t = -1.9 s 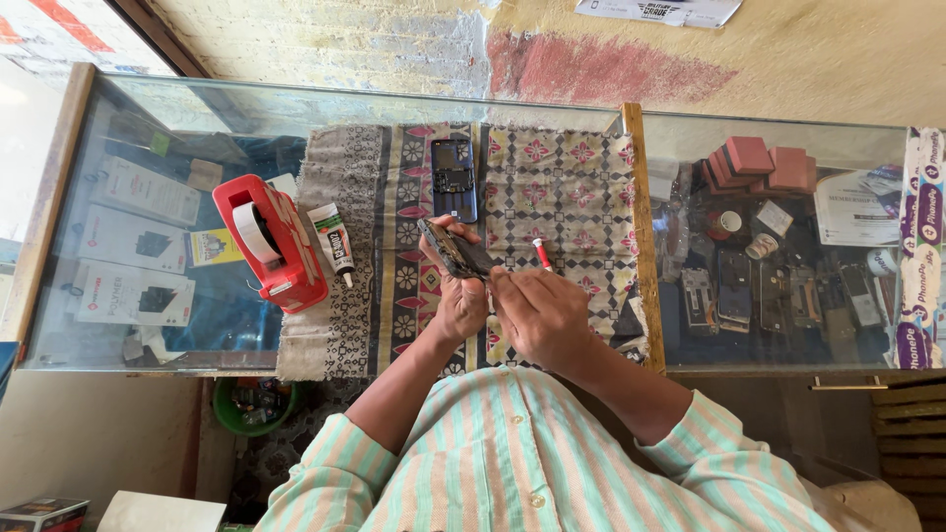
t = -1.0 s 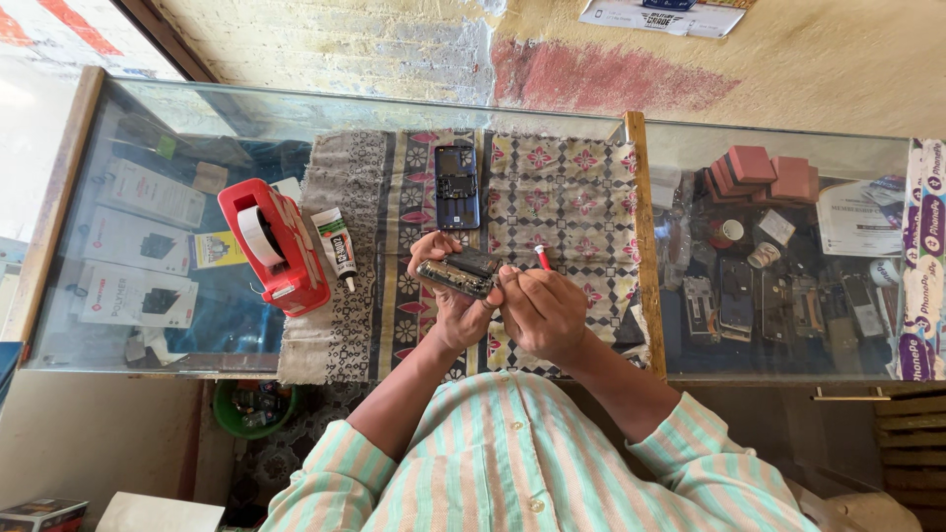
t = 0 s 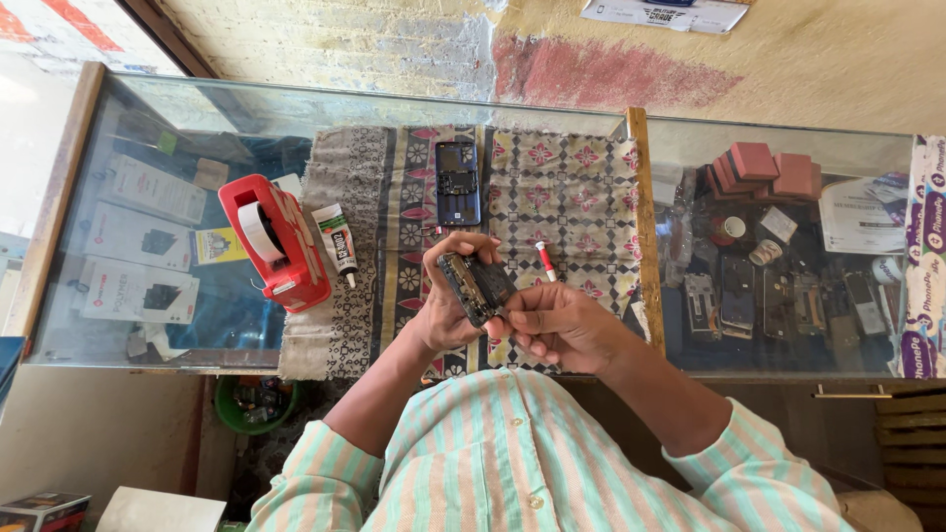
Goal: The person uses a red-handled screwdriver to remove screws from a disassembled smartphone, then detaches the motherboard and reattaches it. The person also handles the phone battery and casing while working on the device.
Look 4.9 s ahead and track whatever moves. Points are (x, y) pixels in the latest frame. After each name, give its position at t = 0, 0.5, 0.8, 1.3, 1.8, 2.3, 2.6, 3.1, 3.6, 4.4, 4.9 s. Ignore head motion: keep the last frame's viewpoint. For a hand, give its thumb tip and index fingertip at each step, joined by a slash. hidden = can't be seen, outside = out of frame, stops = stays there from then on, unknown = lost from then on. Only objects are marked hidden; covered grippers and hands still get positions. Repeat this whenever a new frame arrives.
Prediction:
opened smartphone with exposed battery and motherboard: (475, 285) (469, 286) (471, 292) (466, 295) (466, 288) (477, 276) (470, 280) (468, 280) (475, 296) (475, 312) (476, 315)
left hand: (505, 336)/(464, 246) (502, 326)/(453, 260) (502, 336)/(455, 262) (493, 347)/(451, 263) (475, 331)/(458, 252) (491, 319)/(474, 248) (500, 316)/(460, 250) (499, 319)/(449, 259) (506, 345)/(469, 262) (511, 338)/(469, 285) (513, 340)/(462, 281)
right hand: (519, 316)/(509, 324) (507, 317)/(503, 323) (515, 325)/(510, 334) (519, 326)/(522, 320) (518, 326)/(518, 314) (521, 317)/(527, 308) (512, 302)/(518, 296) (518, 298)/(517, 284) (523, 326)/(524, 334) (517, 319)/(516, 336) (540, 322)/(522, 322)

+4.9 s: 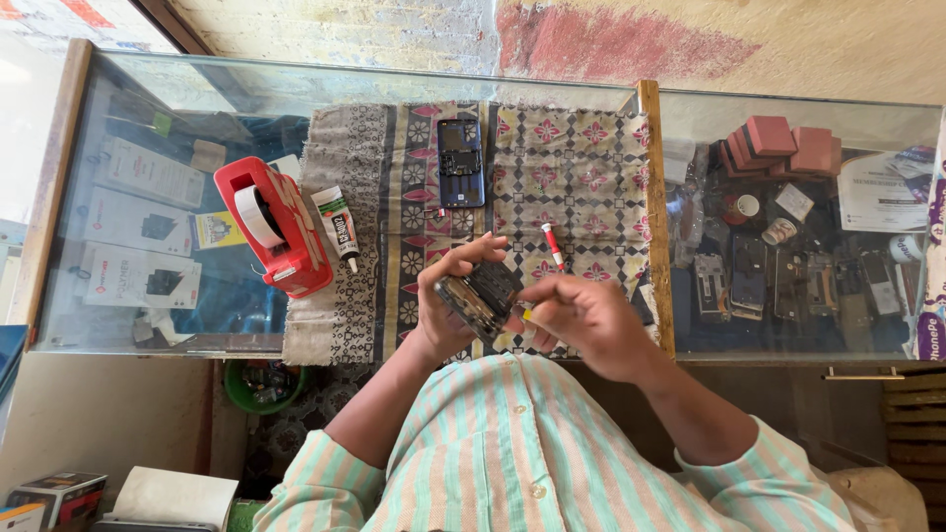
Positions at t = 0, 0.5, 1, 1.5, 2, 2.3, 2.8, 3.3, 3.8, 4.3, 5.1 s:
opened smartphone with exposed battery and motherboard: (480, 299) (484, 307) (496, 320) (500, 315) (495, 306) (495, 282) (467, 250) (493, 259) (493, 263) (497, 260) (502, 262)
small white applicator tube with blue and yellow bands: (532, 318) (568, 357) (588, 387) (590, 383) (589, 380) (600, 368) (616, 351) (584, 268) (579, 279) (585, 286) (591, 269)
left hand: (519, 324)/(466, 264) (515, 354)/(463, 273) (537, 368)/(480, 285) (545, 349)/(483, 281) (537, 349)/(480, 267) (513, 320)/(486, 233) (485, 268)/(465, 198) (439, 242)/(519, 233) (441, 242)/(520, 239) (443, 247)/(522, 238) (453, 249)/(521, 248)
right hand: (546, 305)/(527, 305) (536, 349)/(541, 331) (533, 341)/(548, 343) (548, 328)/(552, 324) (538, 328)/(545, 325) (533, 330)/(539, 317) (569, 330)/(563, 315) (560, 260)/(555, 239) (553, 267)/(549, 253) (547, 268)/(549, 260) (557, 254)/(555, 248)

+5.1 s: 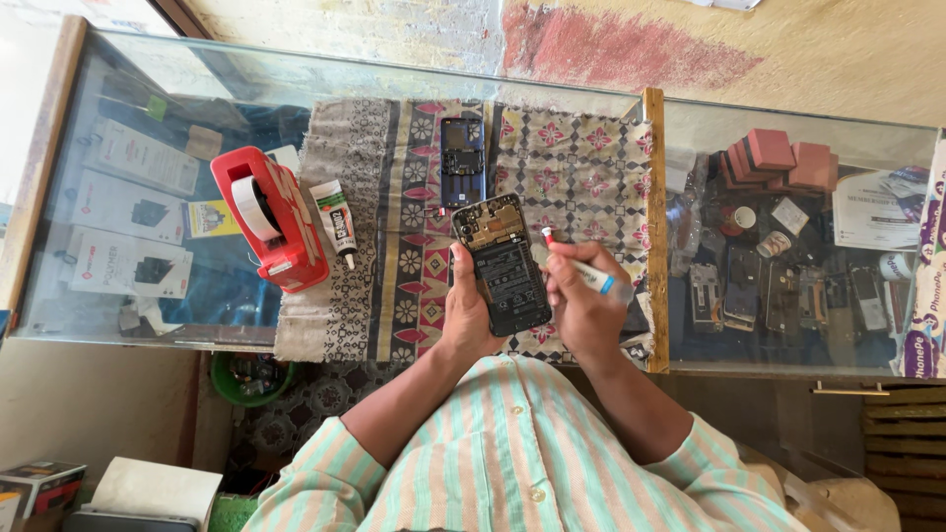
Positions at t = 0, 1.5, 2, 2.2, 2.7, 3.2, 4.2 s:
opened smartphone with exposed battery and motherboard: (501, 265) (489, 251) (486, 247) (487, 249) stops
small white applicator tube with blue and yellow bands: (590, 275) (588, 302) (584, 295) (585, 296) (574, 290) (577, 280) (562, 287)
left hand: (452, 249)/(520, 251) (432, 230)/(512, 232) (434, 223)/(513, 228) (434, 224)/(514, 230) (447, 237)/(520, 236) (438, 231)/(518, 236) (449, 230)/(512, 226)
right hand: (557, 259)/(555, 252) (553, 284)/(548, 276) (553, 280)/(552, 274) (555, 281)/(553, 274) (547, 268)/(550, 260) (546, 271)/(543, 255) (536, 278)/(542, 269)

